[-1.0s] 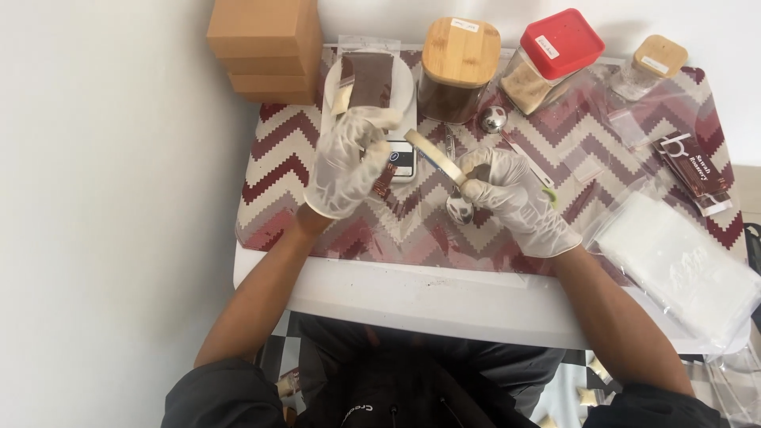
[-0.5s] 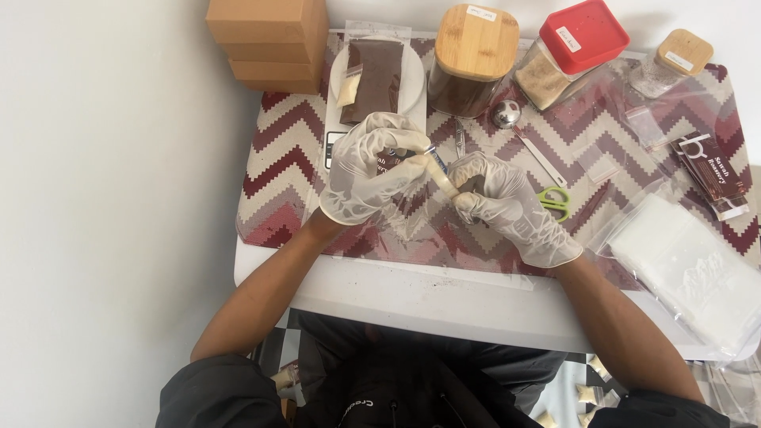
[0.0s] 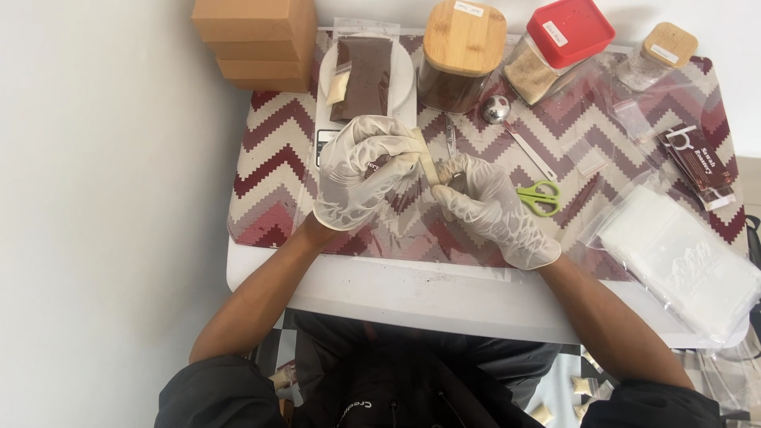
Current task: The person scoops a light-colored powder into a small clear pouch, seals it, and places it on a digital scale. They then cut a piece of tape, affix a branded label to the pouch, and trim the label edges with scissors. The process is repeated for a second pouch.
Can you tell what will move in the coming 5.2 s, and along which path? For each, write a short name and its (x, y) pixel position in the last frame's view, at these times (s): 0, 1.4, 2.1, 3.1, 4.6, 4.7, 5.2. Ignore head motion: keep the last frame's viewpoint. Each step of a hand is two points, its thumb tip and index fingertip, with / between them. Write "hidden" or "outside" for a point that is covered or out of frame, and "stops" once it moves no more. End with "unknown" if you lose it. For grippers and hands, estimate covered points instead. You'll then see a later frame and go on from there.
roll of clear tape: (427, 160) (421, 190) (419, 199) (420, 208) hidden hidden (423, 187)
green-handled scissors: (533, 197) (523, 195) (487, 202) (473, 199) (499, 175) stops
brown branded label: (375, 166) (385, 154) (387, 165) (344, 152) stops
left hand: (415, 162)/(406, 142) (415, 151)/(418, 155) (420, 158)/(417, 159) (440, 172)/(436, 155) (434, 173)/(428, 157) (414, 175)/(420, 159) (417, 170)/(422, 150)
right hand: (430, 194)/(431, 187) (519, 195)/(512, 175) (493, 214)/(471, 182) (474, 216)/(459, 182) (421, 182)/(426, 213) (426, 181)/(429, 214) (429, 204)/(437, 230)

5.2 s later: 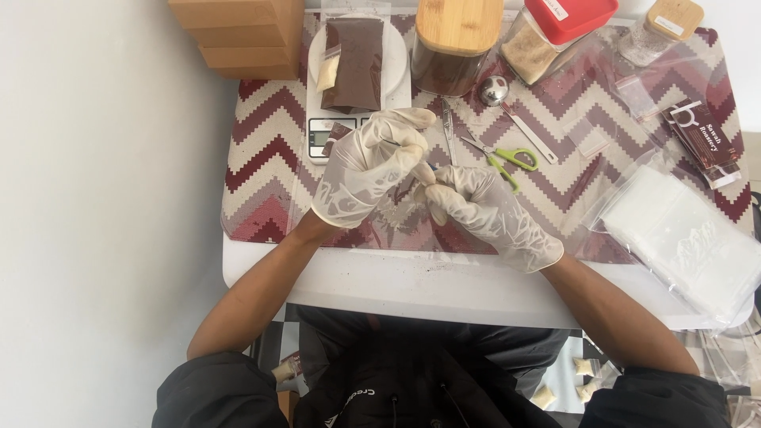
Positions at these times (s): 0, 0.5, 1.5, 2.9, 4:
roll of clear tape: (422, 176) (411, 198) hidden (502, 134) (502, 134)
brown branded label: (338, 138) (338, 138) (338, 138) (431, 170) (427, 173)
left hand: (416, 158)/(420, 137) (420, 151)/(418, 133) (327, 98)/(327, 90) (378, 121)/(371, 109) (416, 148)/(410, 131)
right hand: (428, 194)/(438, 220) (429, 207)/(438, 232) (401, 150)/(418, 134) (422, 182)/(452, 213) (418, 187)/(414, 190)

